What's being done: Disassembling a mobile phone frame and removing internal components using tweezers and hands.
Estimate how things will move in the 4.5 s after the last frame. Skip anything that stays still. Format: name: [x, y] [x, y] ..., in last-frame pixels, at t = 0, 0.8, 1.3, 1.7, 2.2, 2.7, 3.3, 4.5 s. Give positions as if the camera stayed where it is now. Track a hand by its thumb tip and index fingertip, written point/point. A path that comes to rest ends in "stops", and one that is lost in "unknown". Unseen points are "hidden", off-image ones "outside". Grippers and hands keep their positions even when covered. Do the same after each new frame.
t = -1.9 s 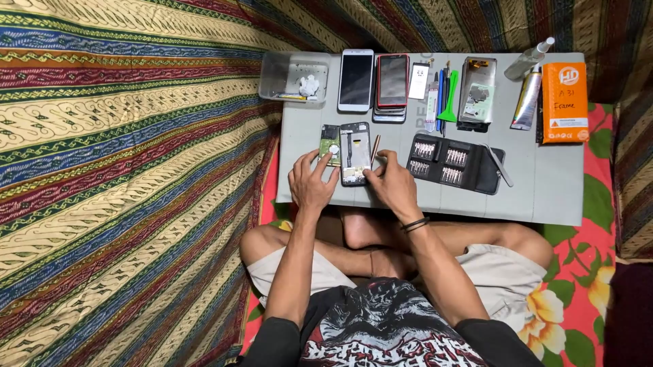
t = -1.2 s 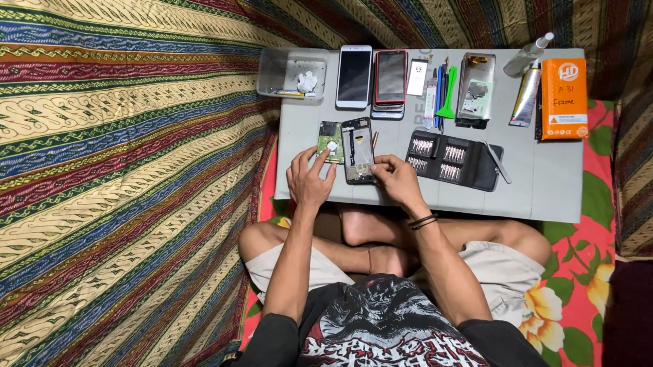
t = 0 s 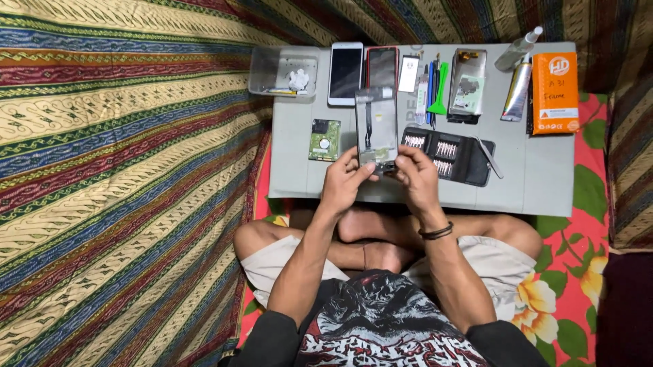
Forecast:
black phone frame with flex cable: [377, 131] [407, 131] [406, 130] [401, 128] [397, 127] [396, 127] [397, 120] [401, 121]
left hand: [372, 167]/[368, 148] [395, 179]/[393, 163] [366, 171]/[382, 156] [386, 174]/[390, 154] [380, 170]/[386, 151] [374, 168]/[384, 148] [392, 182]/[379, 144] [365, 184]/[378, 142]
right hand: [400, 158]/[398, 149] [426, 173]/[427, 160] [428, 174]/[430, 158] [426, 172]/[425, 158] [424, 172]/[422, 157] [426, 174]/[423, 156] [422, 171]/[422, 153] [434, 173]/[431, 155]

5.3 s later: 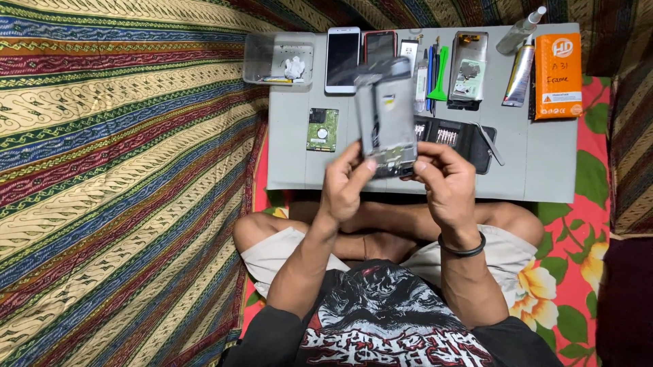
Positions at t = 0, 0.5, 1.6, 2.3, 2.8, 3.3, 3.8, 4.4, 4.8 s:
black phone frame with flex cable: [386, 118] [342, 155] [363, 140] [388, 152] [410, 188] [406, 179] [340, 163] [326, 156] [334, 161]
curved metal tweezers: [491, 144] [491, 144] [491, 144] hidden hidden hidden hidden [489, 125] [485, 121]
left hand: [373, 165]/[379, 137] [341, 155]/[350, 135] [364, 139]/[378, 115] [342, 167]/[366, 128] [387, 188]/[396, 165] [383, 185]/[389, 161] [333, 162]/[334, 153] [322, 158]/[320, 148] [328, 162]/[325, 148]
right hand: [418, 162]/[416, 146] [373, 188]/[372, 170] [396, 181]/[392, 164] [454, 136]/[451, 118] [439, 129]/[430, 106] [437, 161]/[442, 122] [484, 129]/[491, 122] [491, 133]/[498, 129] [478, 134]/[480, 130]

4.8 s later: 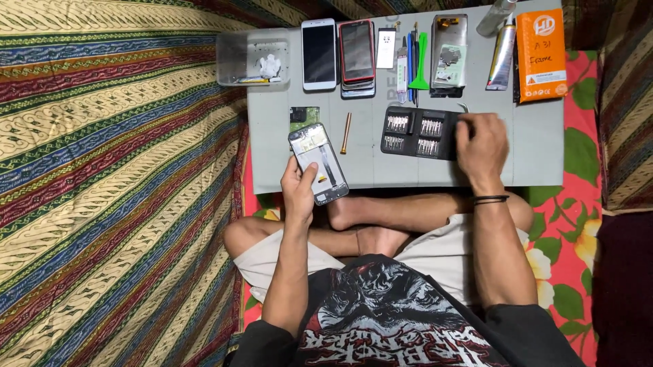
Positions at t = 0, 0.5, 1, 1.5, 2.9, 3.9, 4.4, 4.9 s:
black phone frame with flex cable: [318, 164] [324, 170] [326, 170] stops
curved metal tweezers: [466, 111] [472, 125] stops
left hand: [313, 166]/[308, 151] [318, 172]/[313, 155] [320, 172]/[315, 154] [320, 173]/[316, 154] [320, 173]/[317, 156] stops
right hand: [461, 124]/[462, 120] [403, 131]/[400, 124] [396, 152]/[396, 141] [390, 152]/[391, 138] [397, 134]/[396, 132] [395, 121]/[402, 123] [391, 123]/[401, 127] [446, 94]/[450, 88]

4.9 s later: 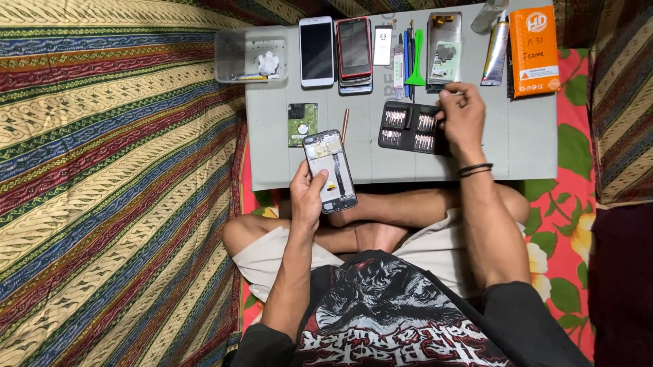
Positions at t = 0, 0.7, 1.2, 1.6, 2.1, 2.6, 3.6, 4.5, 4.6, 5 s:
black phone frame with flex cable: [330, 171] [328, 171] [332, 170] [359, 158] [384, 157] [348, 142] [350, 150] [359, 152] [366, 151] [395, 140]
small silver screwdriver bit: hidden [444, 59] [445, 62] [454, 61] [465, 62] [466, 60] [470, 63] [460, 82] [449, 89] [413, 139]
left hand: [324, 172]/[321, 157] [322, 174]/[322, 157] [326, 173]/[325, 156] [353, 162]/[354, 142] [368, 170]/[381, 150] [369, 154]/[380, 157] [375, 164]/[382, 170] [352, 154]/[360, 139] [365, 153]/[369, 140] [404, 145]/[400, 126]
right hand: [446, 92]/[450, 86] [451, 69]/[452, 60] [450, 72]/[452, 61] [461, 64]/[464, 56] [471, 67]/[474, 60] [472, 65]/[475, 58] [476, 68]/[479, 61] [464, 90]/[469, 81] [454, 96]/[458, 87] [418, 143]/[423, 132]

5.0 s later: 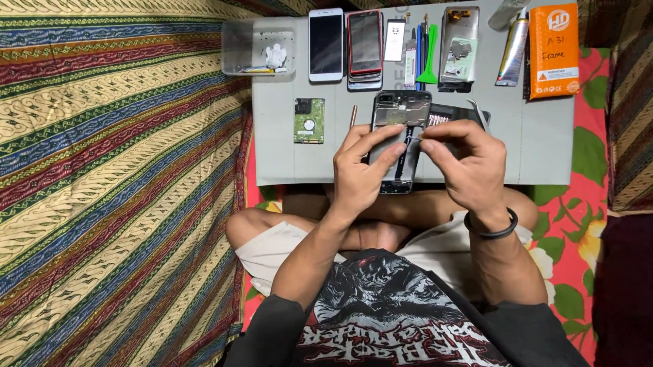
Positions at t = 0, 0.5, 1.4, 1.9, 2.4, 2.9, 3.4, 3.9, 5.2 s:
black phone frame with flex cable: [398, 141] [401, 142] [399, 153] [396, 153] [387, 154] [385, 151] [385, 150] [385, 144] [388, 144]
small silver screwdriver bit: [416, 140] [410, 144] [406, 154] [404, 152] [423, 131] [402, 136] stops
left hand: [407, 146]/[403, 126] [406, 147]/[406, 134] [396, 154]/[403, 150] [401, 160]/[401, 144] [379, 148]/[357, 109] [379, 150]/[363, 119] [383, 150]/[367, 121] [384, 151]/[377, 125] [387, 153]/[388, 129]
right hand: [421, 143]/[427, 133] [417, 146]/[421, 139] [419, 150]/[410, 147] [414, 153]/[413, 145] [433, 137]/[437, 131] [415, 136]/[410, 136] [411, 138]/[407, 138] [408, 137]/[409, 136] [408, 137]/[403, 139]

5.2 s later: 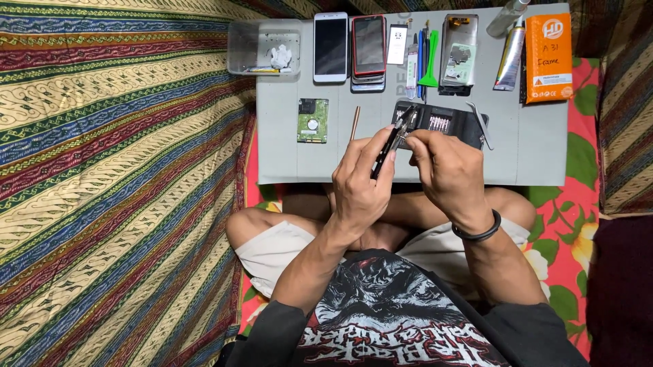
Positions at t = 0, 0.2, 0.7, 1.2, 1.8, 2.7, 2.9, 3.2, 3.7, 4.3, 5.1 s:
black phone frame with flex cable: [392, 143] [392, 143] [389, 143] [383, 143] [388, 145] [389, 145] [390, 145] [388, 147] [386, 161] [337, 153] [360, 147]
copper screwdriver handle: [354, 124] [354, 124] [354, 124] [354, 124] [354, 124] [354, 124] [354, 124] [354, 124] [354, 124] [373, 136] [398, 151]
small silver screwdriver bit: [402, 139] [401, 141] [401, 139] [396, 135] [398, 138] [399, 138] [398, 139] [394, 141] [390, 148] [377, 146] [358, 142]
left hand: [391, 151]/[392, 128] [391, 151]/[391, 127] [389, 150]/[390, 126] [385, 149]/[386, 126] [385, 148]/[379, 121] [385, 151]/[378, 125] [385, 151]/[378, 125] [385, 151]/[377, 126] [385, 157]/[388, 146] [329, 138]/[329, 143] [351, 132]/[352, 144]
right hand: [412, 137]/[407, 138] [406, 142]/[406, 139] [413, 143]/[407, 140] [405, 135]/[400, 132] [409, 140]/[406, 135] [408, 136]/[414, 145] [407, 134]/[404, 137] [405, 140]/[400, 138] [391, 151]/[393, 148] [363, 146]/[363, 140] [393, 152]/[393, 144]

